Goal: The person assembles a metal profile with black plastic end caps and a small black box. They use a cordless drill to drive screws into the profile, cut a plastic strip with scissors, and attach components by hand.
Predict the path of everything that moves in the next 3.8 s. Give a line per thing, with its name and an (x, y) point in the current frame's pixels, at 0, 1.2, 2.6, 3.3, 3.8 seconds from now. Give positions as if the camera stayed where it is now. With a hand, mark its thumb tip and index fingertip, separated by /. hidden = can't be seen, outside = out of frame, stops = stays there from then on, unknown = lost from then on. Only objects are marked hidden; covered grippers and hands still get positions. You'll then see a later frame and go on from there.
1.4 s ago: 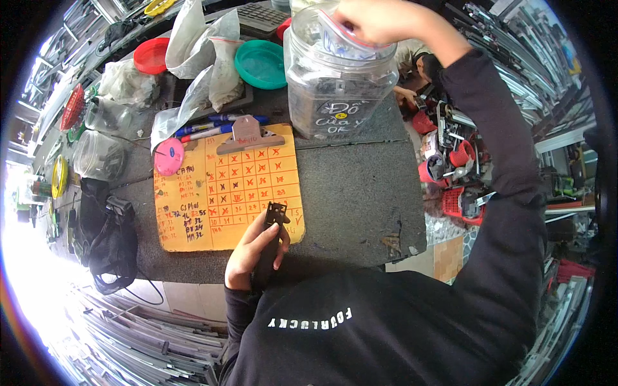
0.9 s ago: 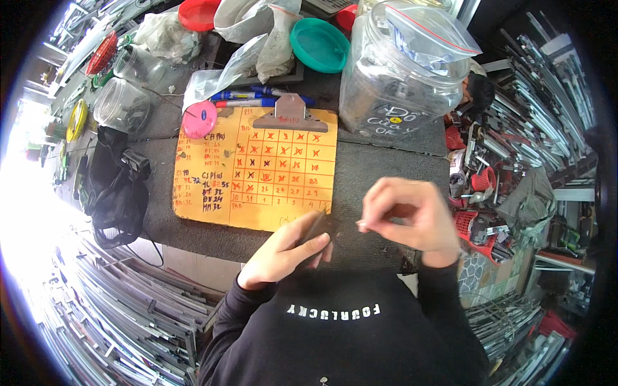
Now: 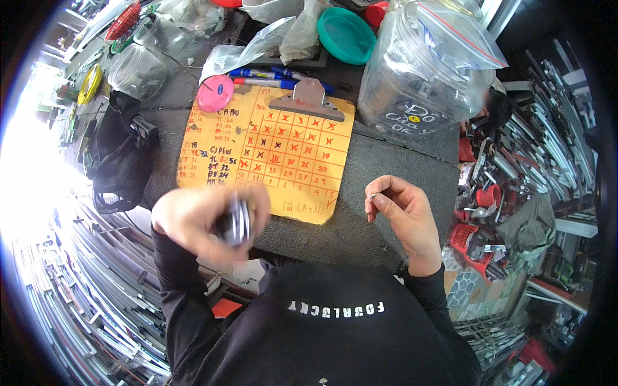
black segmented plastic chain strip: (235, 224) (339, 234) stops
small silver screw: (372, 197) (391, 200) hidden hidden hidden
left hand: (250, 260)/(256, 230) (377, 185)/(376, 224) (381, 195)/(375, 232) stops
right hand: (374, 196)/(368, 196) (392, 201)/(397, 201) (388, 213)/(392, 214) (392, 215)/(396, 215) (391, 219)/(397, 216)

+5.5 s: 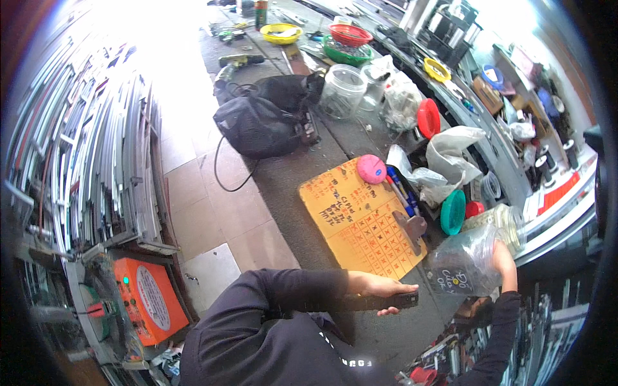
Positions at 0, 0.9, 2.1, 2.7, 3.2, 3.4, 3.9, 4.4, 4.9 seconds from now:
black segmented plastic chain strip: (352, 303) (185, 260) (336, 312) (360, 314) (362, 315) (362, 315) (359, 321) (220, 240) (97, 134)
left hand: (417, 287)/(400, 308) (192, 202)/(207, 232) (373, 304)/(355, 309) (383, 306)/(354, 315) (384, 308)/(352, 319) (384, 308)/(351, 319) (381, 312)/(347, 327) (223, 236)/(227, 251) (89, 115)/(106, 128)
right hand: (486, 256)/(484, 252) (511, 267)/(510, 270) (377, 319)/(374, 318) (389, 315)/(380, 310) (383, 315)/(374, 314) (383, 315)/(375, 314) (387, 321)/(381, 319) (258, 236)/(258, 242) (172, 140)/(175, 142)

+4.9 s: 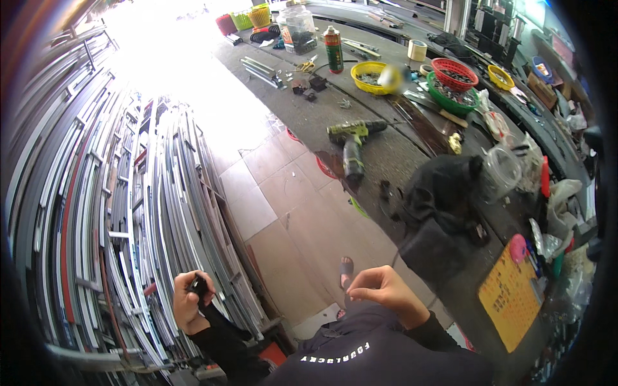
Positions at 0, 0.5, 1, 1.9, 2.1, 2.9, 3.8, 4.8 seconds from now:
black segmented plastic chain strip: (212, 314) (219, 118) (297, 106) (294, 120) (293, 120) (292, 121) (293, 120) (296, 106)
green cordless drill: (350, 133) (350, 133) (350, 133) (350, 133) (350, 133) (358, 136) (354, 149) (337, 120)
small silver screw: hidden (348, 158) (338, 122) (417, 140) (415, 140) (413, 111) (386, 118) (374, 98)
left hand: (187, 301)/(211, 287) (233, 92)/(222, 81) (330, 128)/(329, 118) (329, 138)/(338, 128) (328, 138)/(337, 127) (328, 137)/(334, 126) (332, 135)/(336, 126) (333, 111)/(338, 112)
right hand: (351, 296)/(350, 294) (350, 162)/(351, 164) (340, 131)/(344, 130) (422, 139)/(419, 146) (421, 139)/(418, 148) (353, 164)/(377, 153) (360, 168)/(375, 147) (341, 115)/(344, 110)

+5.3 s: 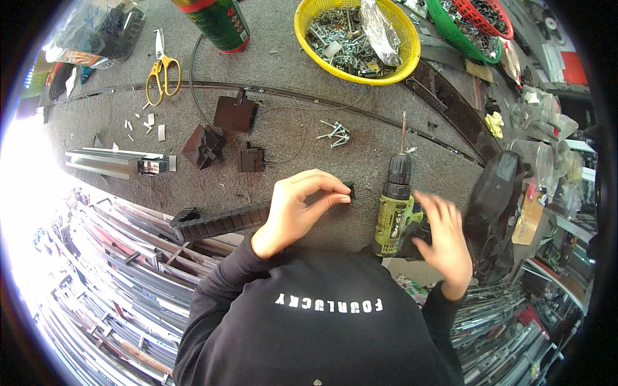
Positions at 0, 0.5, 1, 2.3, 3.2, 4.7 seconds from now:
green cordless drill: (395, 212) (400, 245) (432, 258) (431, 288) (464, 232) (449, 161)
small silver screw: (405, 115) (408, 138) (345, 165) (361, 195) (356, 191) hidden
left hand: (345, 198)/(344, 190) (324, 171)/(333, 168) (317, 148)/(333, 154) (350, 189)/(373, 194) (342, 196)/(373, 199) (325, 215)/(327, 184)
right hand: (419, 239)/(417, 190) (382, 264)/(417, 225) (409, 294)/(405, 268) (417, 301)/(439, 255) (486, 242)/(460, 209) (446, 186)/(466, 160)

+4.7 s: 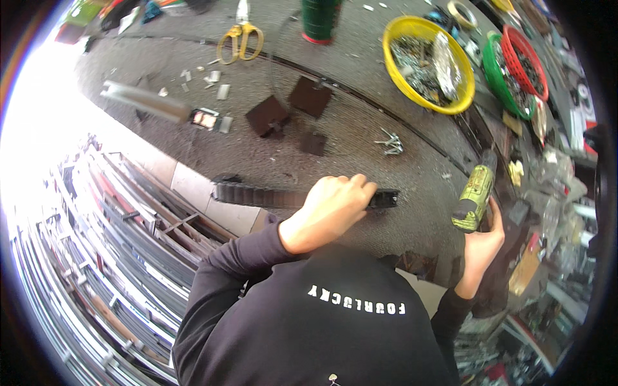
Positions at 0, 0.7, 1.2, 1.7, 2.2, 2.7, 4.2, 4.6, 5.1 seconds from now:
black segmented plastic chain strip: (295, 200) (260, 247) (376, 190) (433, 172) (405, 178) stops
green cordless drill: (476, 193) (457, 193) stops
short metal profile: (159, 104) (159, 104) (159, 104) (159, 104) (157, 104) (155, 105) (169, 111) stops
black plastic end cap box: (267, 116) (267, 116) (267, 116) (267, 116) (267, 116) (267, 116) (278, 150) (222, 180) (228, 160)
left hand: (362, 215)/(371, 187) (161, 195)/(172, 157) (392, 160)/(384, 131) (301, 190)/(319, 157) (185, 127)/(194, 98) (177, 124)/(186, 104) (190, 130)/(201, 109) (184, 131)/(201, 108) (184, 133)/(202, 109)
right hand: (468, 216)/(489, 196) (463, 250)/(429, 218) (385, 228)/(391, 202) (410, 200)/(431, 197) (317, 146)/(334, 141) (229, 131)/(241, 114) (278, 170)/(284, 135) (211, 202)/(222, 167) (226, 186)/(238, 145)

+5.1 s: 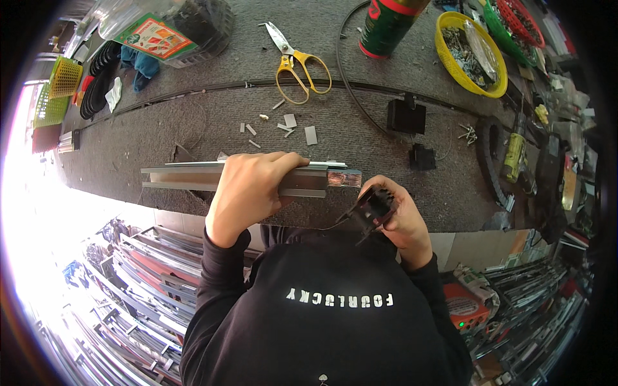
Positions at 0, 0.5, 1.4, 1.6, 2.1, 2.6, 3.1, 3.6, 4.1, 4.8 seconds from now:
black plastic end cap box: (374, 207) (385, 188) (289, 170) (314, 177) (349, 195) (333, 222) (343, 274) (270, 243) (254, 136) (339, 186)
small metal roller insert with cord: hidden hidden hidden hidden hidden hidden hidden (471, 263) (462, 163) (462, 163)
left hand: (283, 196)/(301, 163) (315, 205)/(320, 151) (269, 208)/(284, 138) (327, 212)/(310, 144) (347, 203)/(363, 187) (320, 232)/(354, 213) (331, 288)/(358, 261) (265, 289)/(282, 223) (265, 147)/(224, 110) (350, 213)/(358, 172)
right hand: (393, 233)/(362, 187) (375, 218)/(378, 167) (373, 207)/(372, 199) (389, 203)/(391, 195) (360, 218)/(353, 179) (339, 248)/(328, 229) (346, 291)/(336, 279) (440, 286)/(435, 263) (439, 183)/(462, 173) (383, 194)/(377, 205)

